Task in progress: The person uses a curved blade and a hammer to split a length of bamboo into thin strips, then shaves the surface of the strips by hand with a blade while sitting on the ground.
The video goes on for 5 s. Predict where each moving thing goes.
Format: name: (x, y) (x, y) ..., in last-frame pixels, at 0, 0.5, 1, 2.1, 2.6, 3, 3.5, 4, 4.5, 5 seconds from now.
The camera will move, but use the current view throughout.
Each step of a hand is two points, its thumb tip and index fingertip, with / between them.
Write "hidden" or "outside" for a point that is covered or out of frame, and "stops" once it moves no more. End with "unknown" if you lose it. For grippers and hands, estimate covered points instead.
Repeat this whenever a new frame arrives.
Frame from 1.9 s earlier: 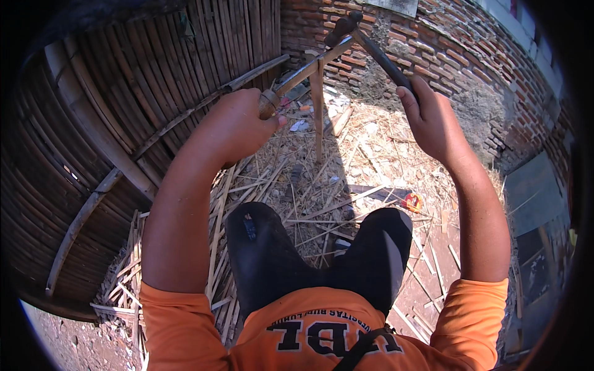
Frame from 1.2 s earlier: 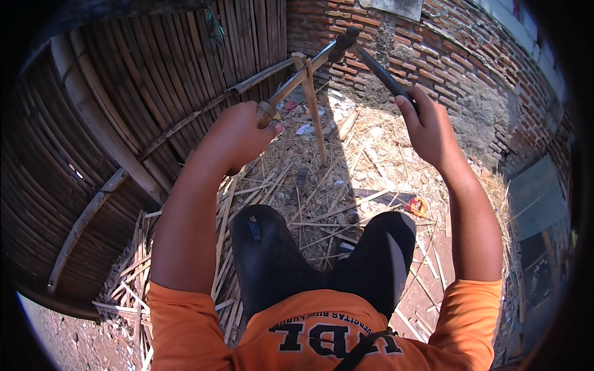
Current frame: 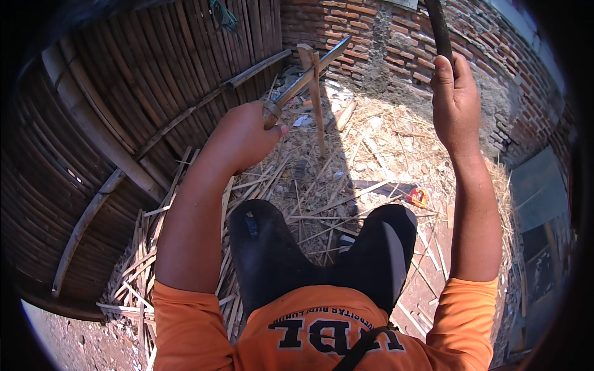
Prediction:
hammer with dark handle: (438, 26) (420, 31) (409, 39) (371, 66) (356, 86) (398, 51) (379, 69) (379, 74) (366, 81) (382, 101)
machete with wooden handle: (298, 84) (298, 89) (297, 92) (301, 94) (301, 101) (297, 100) (302, 103) (304, 104) (301, 108) (268, 87)
split length of bamboo: (316, 104) (318, 103) (315, 102) (315, 103) (314, 106) (310, 105) (314, 104) (316, 104) (312, 103) (284, 75)
left hand: (285, 130)/(264, 129) (284, 134)/(263, 132) (286, 137)/(263, 136) (286, 138)/(266, 135) (289, 142)/(266, 138) (285, 143)/(264, 138) (291, 144)/(271, 138) (294, 144)/(274, 139) (290, 149)/(270, 144) (260, 127)/(244, 125)
right hand: (430, 59)/(428, 66) (426, 65)/(421, 71) (409, 77)/(412, 77) (385, 103)/(391, 101) (371, 114)/(380, 113) (390, 88)/(394, 89) (383, 103)/(387, 106) (378, 114)/(383, 114) (373, 115)/(380, 115) (386, 133)/(384, 137)

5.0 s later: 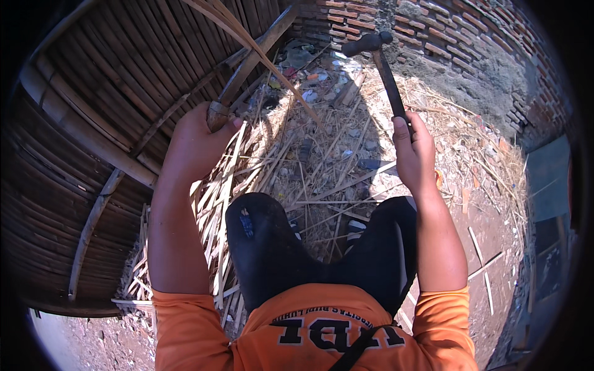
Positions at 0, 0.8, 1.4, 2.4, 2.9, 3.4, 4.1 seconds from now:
hammer with dark handle: (387, 79) (364, 14) (339, 28) (334, 33) (340, 38) (330, 52) (305, 75)
machete with wooden handle: (243, 72) (241, 67) (239, 72) (234, 80) (243, 83) (239, 84) (232, 83)
split length of bamboo: (262, 56) (251, 62) (249, 69) (245, 71) (255, 71) (252, 74) (241, 75)
left hand: (238, 122)/(220, 120) (219, 115)/(207, 108) (207, 122)/(203, 113) (205, 120)/(190, 116) (219, 121)/(201, 117) (215, 121)/(199, 116) (207, 120)/(194, 117)
right hand: (393, 119)/(391, 122) (371, 68)/(367, 64) (342, 72)/(346, 68) (348, 76)/(341, 73) (344, 84)/(339, 78) (336, 93)/(334, 87) (322, 101)/(322, 97)

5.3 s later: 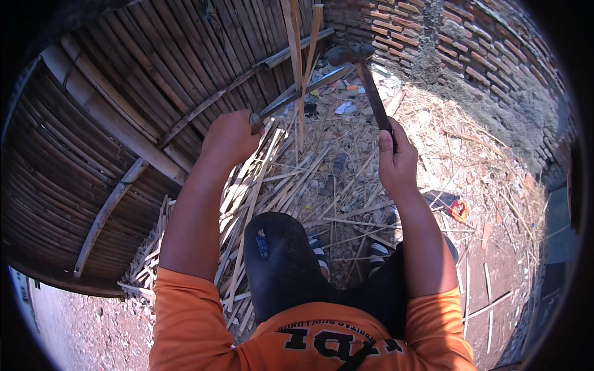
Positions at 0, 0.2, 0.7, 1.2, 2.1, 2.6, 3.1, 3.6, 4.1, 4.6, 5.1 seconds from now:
hammer with dark handle: (371, 93) (360, 96) (367, 86) (364, 87) (363, 84) (354, 102) (357, 101) (353, 99) (344, 103) (358, 84) (357, 81)
split length of bamboo: (301, 85) (297, 85) (295, 87) (288, 87) (300, 82) (301, 86) (303, 87) (308, 91) (293, 90) stops
left hand: (262, 134)/(245, 130) (260, 136)/(243, 132) (257, 138)/(243, 133) (254, 138)/(240, 133) (264, 127)/(249, 123) (265, 126)/(251, 122) (267, 127)/(254, 123) (269, 132)/(259, 127) (261, 130)/(249, 126) (260, 132)/(250, 126) (263, 136)/(253, 132)
right hand: (381, 132)/(383, 119) (373, 130)/(373, 120) (379, 128)/(376, 115) (374, 127)/(373, 115) (371, 120)/(370, 110) (363, 124)/(367, 117) (367, 122)/(368, 117) (362, 125)/(365, 119) (354, 128)/(356, 118) (365, 113)/(366, 103) (360, 112)/(361, 103)

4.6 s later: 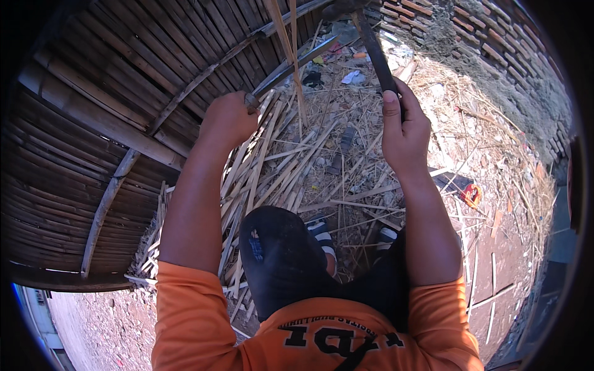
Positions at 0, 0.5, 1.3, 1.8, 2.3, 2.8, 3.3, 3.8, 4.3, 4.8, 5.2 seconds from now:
hammer with dark handle: (376, 54) (375, 51) (381, 92) (379, 140) stops
machete with wooden handle: (282, 75) (288, 79) (277, 87) (350, 99) (372, 93) (336, 118) (326, 117) (314, 103) (297, 100) (312, 116) (316, 125)
split length of bamboo: (293, 63) (295, 65) (278, 55) (365, 49) (365, 55) (314, 58) (299, 69) (280, 69) (258, 77) (278, 68) (276, 68)
left hand: (255, 113)/(242, 106) (259, 117)/(247, 113) (278, 121)/(272, 126) (342, 123)/(344, 119) outside unknown
right hand: (387, 92)/(386, 78) (381, 91)/(380, 79) (372, 110)/(381, 105) (334, 144)/(327, 143) (388, 127)/(393, 138) (357, 144)/(363, 139) (345, 145)/(354, 141) (341, 132)/(333, 142) (321, 146)/(330, 129) (331, 142)/(338, 139) (328, 148)/(337, 137)

